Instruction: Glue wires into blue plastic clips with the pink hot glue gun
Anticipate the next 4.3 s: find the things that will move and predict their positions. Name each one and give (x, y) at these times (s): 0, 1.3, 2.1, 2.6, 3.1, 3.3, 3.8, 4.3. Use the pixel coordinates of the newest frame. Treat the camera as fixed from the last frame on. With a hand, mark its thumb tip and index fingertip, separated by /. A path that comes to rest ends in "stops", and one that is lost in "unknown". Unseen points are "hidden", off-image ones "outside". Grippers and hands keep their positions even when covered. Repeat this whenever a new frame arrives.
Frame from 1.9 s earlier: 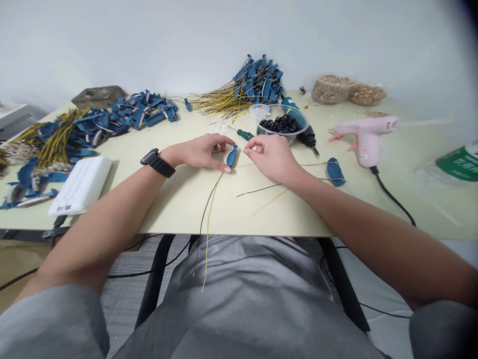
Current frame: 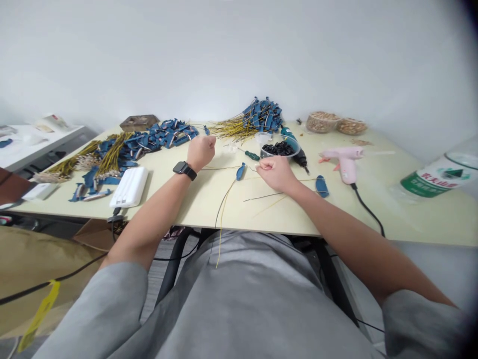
left hand: (207, 148)/(207, 148) (201, 146)/(197, 145) (205, 146)/(202, 143) (212, 148)/(204, 146) (213, 150)/(208, 148) stops

